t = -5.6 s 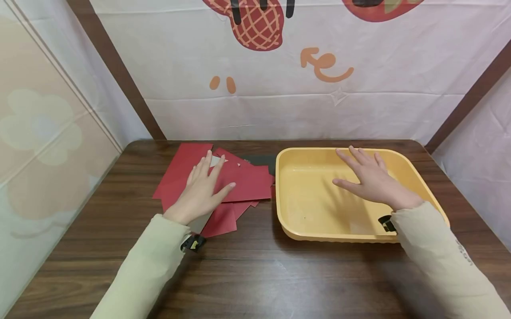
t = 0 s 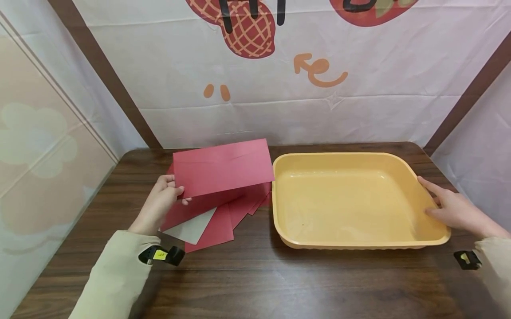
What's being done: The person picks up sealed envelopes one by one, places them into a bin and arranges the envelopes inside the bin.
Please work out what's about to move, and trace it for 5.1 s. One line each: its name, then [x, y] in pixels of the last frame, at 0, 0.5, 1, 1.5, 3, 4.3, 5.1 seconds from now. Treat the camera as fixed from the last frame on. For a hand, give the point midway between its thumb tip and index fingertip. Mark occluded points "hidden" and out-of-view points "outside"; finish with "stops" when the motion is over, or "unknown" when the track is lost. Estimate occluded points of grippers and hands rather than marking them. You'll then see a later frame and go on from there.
red envelope: [224, 168] [257, 169] [288, 172] [315, 186] [327, 199] [330, 204] [329, 204]
left hand: [171, 181] [200, 178] [233, 178] [264, 185] [283, 189] [290, 195] [205, 193]

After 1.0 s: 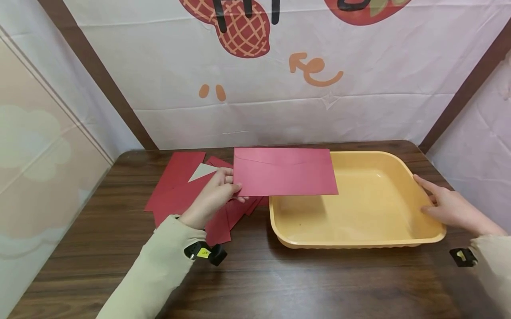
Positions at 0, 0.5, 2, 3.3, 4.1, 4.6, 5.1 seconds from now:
red envelope: [284, 172] [312, 185] [324, 198] [327, 203] stops
red envelope: [185, 199] [185, 199] [185, 199] [185, 199] [185, 199] [185, 199] [202, 192]
left hand: [229, 178] [261, 186] [279, 189] [287, 195] [201, 194] [175, 203] [177, 201]

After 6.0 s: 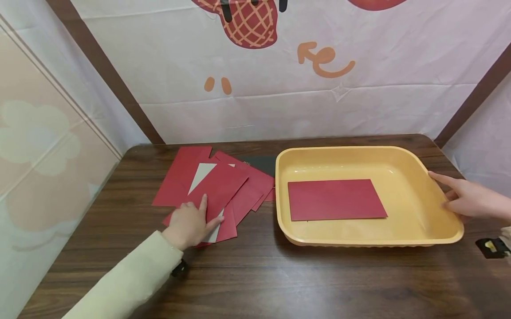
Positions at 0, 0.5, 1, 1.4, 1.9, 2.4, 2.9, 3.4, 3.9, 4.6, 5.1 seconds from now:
red envelope: [209, 198] [216, 207] [216, 210] [215, 210] [222, 216] [226, 212] stops
grey envelope with gold sticker: [201, 175] [197, 189] [199, 175] [201, 175] [198, 180] [199, 179] [197, 185] [223, 245] stops
left hand: [203, 209] [218, 216] [203, 202] [208, 202] [208, 210] [209, 214] [209, 217] [215, 231] [191, 217] [187, 215] [184, 212]

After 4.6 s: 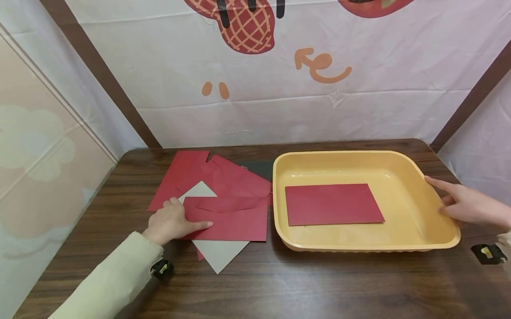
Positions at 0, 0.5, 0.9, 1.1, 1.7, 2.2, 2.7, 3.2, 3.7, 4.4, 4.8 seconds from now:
red envelope: [223, 218] [222, 217] [222, 217] [222, 218] [222, 218] [219, 212] [217, 194] [250, 190] [310, 191] [334, 200] [332, 198]
left hand: [184, 220] [181, 217] [179, 217] [179, 214] [173, 211] [164, 201] [162, 193] [194, 187] [248, 182] [283, 190] [285, 187]

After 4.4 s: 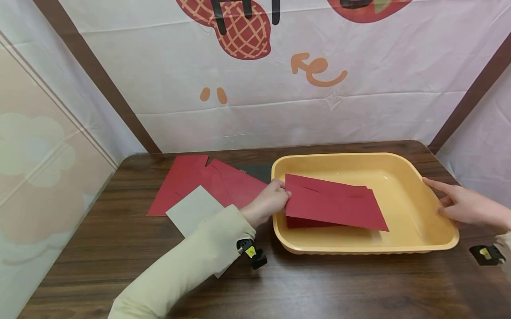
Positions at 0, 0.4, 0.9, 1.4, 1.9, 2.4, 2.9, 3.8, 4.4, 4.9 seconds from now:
grey envelope with gold sticker: [203, 219] [203, 219] [203, 219] [203, 219] [203, 219] [203, 219] [206, 229] [215, 229] stops
left hand: [281, 193] [284, 190] [280, 187] [282, 187] [275, 188] [223, 199] [194, 221] [190, 225] [177, 223] [175, 226]

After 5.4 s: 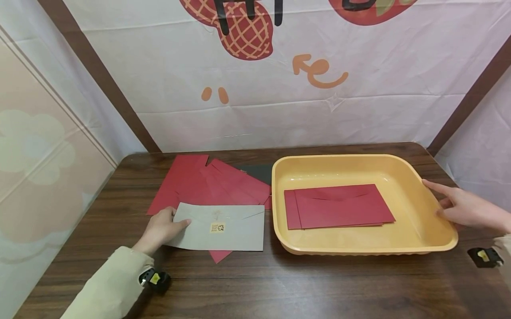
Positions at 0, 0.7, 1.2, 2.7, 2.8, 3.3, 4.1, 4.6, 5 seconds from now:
grey envelope with gold sticker: [217, 227] [217, 226] [214, 215] [309, 191] [317, 190] [341, 196] [335, 203] stops
left hand: [172, 221] [167, 217] [160, 209] [248, 190] [254, 190] [280, 194] [277, 190] [279, 187] [282, 187]

